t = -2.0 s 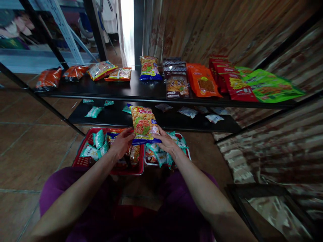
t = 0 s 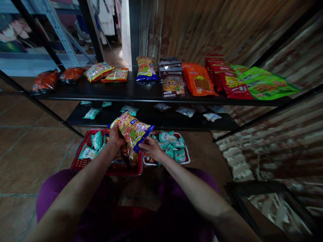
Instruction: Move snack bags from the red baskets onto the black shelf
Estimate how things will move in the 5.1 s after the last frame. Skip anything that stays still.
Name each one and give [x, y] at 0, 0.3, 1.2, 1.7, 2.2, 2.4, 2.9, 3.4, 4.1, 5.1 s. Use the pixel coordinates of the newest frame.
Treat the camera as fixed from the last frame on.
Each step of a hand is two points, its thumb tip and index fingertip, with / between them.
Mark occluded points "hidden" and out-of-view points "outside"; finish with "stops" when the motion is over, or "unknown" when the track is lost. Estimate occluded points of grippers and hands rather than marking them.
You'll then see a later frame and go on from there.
yellow snack bag with blue edges: [132, 130] [131, 129] [135, 134] [132, 137] [128, 130] [125, 128] [129, 128] [130, 129] [134, 126] [130, 126]
right hand: [139, 145]/[140, 140] [138, 147]/[141, 145] [144, 137]/[146, 134] [137, 151]/[134, 154] [134, 152]/[134, 149] [144, 137]/[147, 136] [141, 138]/[145, 140] [142, 142]/[146, 141] [143, 139]/[148, 141] [141, 145]/[139, 144]

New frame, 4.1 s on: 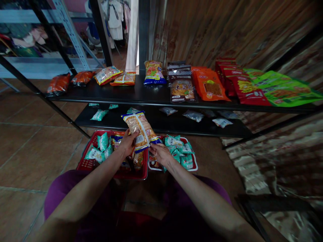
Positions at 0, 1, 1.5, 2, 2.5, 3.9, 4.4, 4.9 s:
yellow snack bag with blue edges: [141, 130] [136, 130] [138, 132] [146, 126] [148, 127] [148, 140] [152, 140] [154, 140]
left hand: [140, 131]/[136, 126] [133, 135]/[133, 129] [134, 138]/[135, 131] [134, 138]/[136, 137] [148, 145]/[144, 140] [147, 161]/[141, 155] [147, 161]/[144, 157] [145, 157]/[140, 153]
right hand: [149, 143]/[155, 146] [147, 149]/[146, 148] [151, 143]/[147, 135] [152, 142]/[153, 129] [151, 142]/[154, 131] [167, 126]/[168, 129] stops

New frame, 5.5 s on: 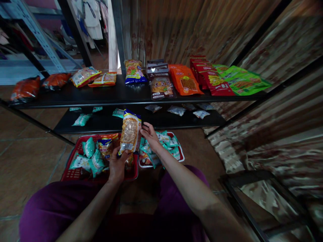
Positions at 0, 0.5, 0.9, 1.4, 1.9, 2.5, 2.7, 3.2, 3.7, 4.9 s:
yellow snack bag with blue edges: [130, 133] [133, 133] [135, 135] [137, 131] [132, 135] [126, 131] [127, 133] [129, 126] [129, 90] [134, 76]
left hand: [128, 150]/[124, 147] [133, 152]/[131, 145] [139, 156]/[142, 145] [126, 156]/[121, 145] [126, 146]/[129, 142] [122, 143]/[122, 138] [122, 145]/[121, 138] [122, 136]/[120, 128] [125, 97]/[124, 95] [131, 75]/[131, 75]
right hand: [141, 130]/[144, 123] [137, 135]/[136, 129] [137, 136]/[139, 130] [142, 133]/[138, 131] [139, 135]/[134, 137] [136, 145]/[133, 134] [135, 146]/[133, 135] [134, 140]/[134, 128] [135, 103]/[136, 95] [140, 86]/[141, 74]

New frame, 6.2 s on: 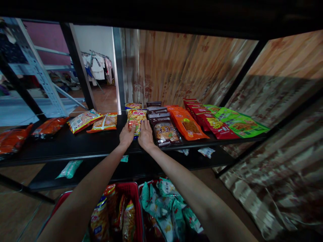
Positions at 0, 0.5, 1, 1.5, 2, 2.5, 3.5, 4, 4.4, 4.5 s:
left hand: [135, 126]/[131, 122] [134, 128]/[129, 121] [133, 128]/[129, 125] [131, 125]/[126, 123] [131, 121]/[126, 119] stops
right hand: [141, 132]/[142, 122] [132, 113]/[134, 107] [132, 114]/[134, 107] [133, 111]/[145, 107] [134, 109]/[145, 109] [134, 109]/[145, 110] stops

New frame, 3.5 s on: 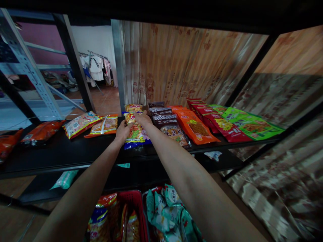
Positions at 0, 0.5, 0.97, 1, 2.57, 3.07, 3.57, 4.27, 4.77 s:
yellow snack bag with blue edges: [99, 225] [99, 225] [99, 225] [99, 225] hidden hidden outside outside [129, 238]
right hand: [134, 112]/[145, 111] [134, 112]/[145, 110] [135, 112]/[145, 110] [135, 112]/[145, 110] outside outside outside outside/[125, 222] outside/[129, 215]

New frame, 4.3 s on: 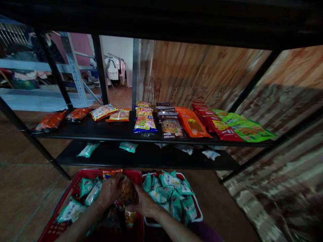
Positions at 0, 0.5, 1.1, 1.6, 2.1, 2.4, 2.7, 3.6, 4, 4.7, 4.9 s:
yellow snack bag with blue edges: [125, 190] [133, 182] [130, 186] [128, 182] [133, 185] [139, 186] [142, 180] [141, 185] [136, 175] [133, 166] [134, 165]
left hand: [120, 181]/[123, 177] [132, 174]/[133, 172] [120, 171]/[119, 167] [120, 175]/[125, 174] [134, 182]/[132, 176] [137, 185]/[137, 177] [137, 197]/[137, 181] [134, 192]/[136, 185] [131, 182]/[132, 179] [129, 170]/[134, 171] [129, 176]/[131, 170]
right hand: [127, 212]/[129, 181] [133, 197]/[133, 177] [139, 190]/[140, 183] [138, 191]/[138, 182] [143, 166]/[143, 166] [147, 164]/[149, 165] [152, 162]/[153, 164] [156, 160]/[155, 162] [149, 166]/[148, 165] [143, 175]/[143, 165] [144, 172]/[144, 165]

